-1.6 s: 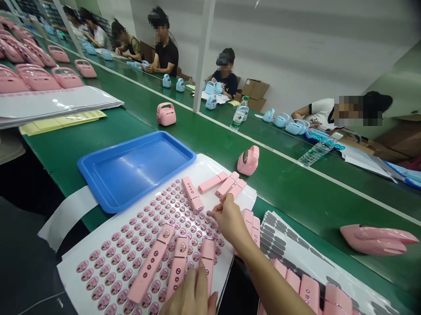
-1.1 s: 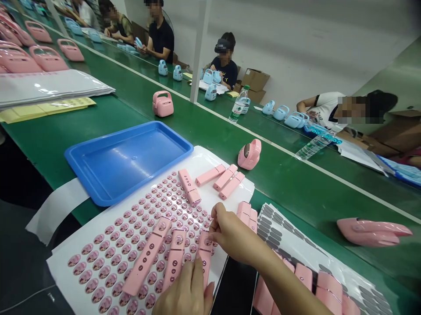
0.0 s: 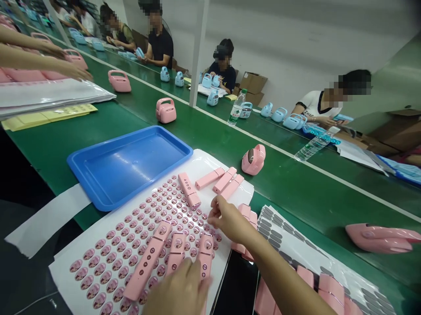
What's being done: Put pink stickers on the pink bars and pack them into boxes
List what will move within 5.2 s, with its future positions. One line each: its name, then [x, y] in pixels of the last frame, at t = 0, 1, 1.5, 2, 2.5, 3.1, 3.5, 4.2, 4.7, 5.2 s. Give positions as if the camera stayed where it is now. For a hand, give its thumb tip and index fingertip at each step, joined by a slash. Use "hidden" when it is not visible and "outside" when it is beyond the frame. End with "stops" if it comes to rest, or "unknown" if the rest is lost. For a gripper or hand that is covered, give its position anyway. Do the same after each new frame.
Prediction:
pink bar with buttons: [189, 190] [161, 207] [160, 208] [158, 207] [157, 207] [159, 205] [162, 204] [164, 201] stops
pink bar with buttons: [209, 179] [209, 179] [209, 179] [209, 179] [209, 179] [209, 179] [209, 179] [213, 179] [205, 198] [201, 200]
round pink sticker: hidden hidden hidden hidden hidden hidden hidden [217, 160] [210, 175] [208, 181]
right hand: [212, 223]/[212, 210] [202, 202]/[203, 193] [175, 187]/[179, 177] [174, 188]/[177, 179] [174, 189]/[177, 180] [182, 179]/[181, 168] [179, 179]/[178, 168] [220, 159]/[229, 151] [213, 173]/[219, 163] [211, 179]/[215, 169]

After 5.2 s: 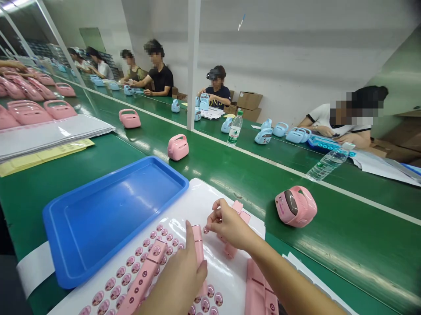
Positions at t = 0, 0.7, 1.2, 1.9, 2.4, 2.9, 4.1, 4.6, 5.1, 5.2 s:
pink bar with buttons: [198, 255] [197, 268] [198, 267] hidden hidden [206, 263] stops
pink bar with buttons: [235, 210] [235, 210] [235, 210] [235, 210] [235, 210] [235, 210] [195, 207] [197, 213] [199, 221] [200, 221]
round pink sticker: [206, 229] [199, 234] [199, 236] [200, 245] hidden hidden [211, 251] stops
round pink sticker: hidden hidden hidden hidden hidden hidden [216, 197] [199, 198] [202, 207] [202, 207]
right hand: [209, 226]/[214, 213] [206, 232]/[207, 218] [206, 234]/[206, 220] [197, 230]/[194, 217] [174, 240]/[168, 217] [180, 216]/[183, 198] [218, 195]/[226, 185] [203, 197]/[205, 184] [205, 205]/[203, 191] [205, 206]/[203, 193]

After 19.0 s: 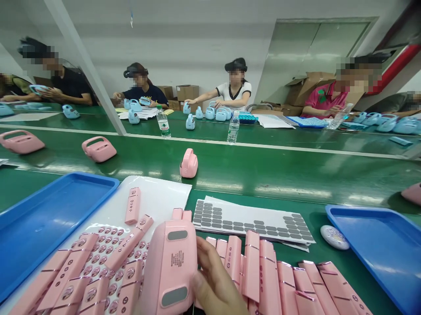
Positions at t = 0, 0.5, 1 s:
pink toy speaker with handle: [170, 270] [185, 260] [207, 199]
left hand: [158, 253]/[169, 245] [173, 247]/[183, 240] [191, 183]/[196, 180]
right hand: [195, 272]/[190, 235] [211, 276]/[205, 229] [278, 233]/[271, 218]

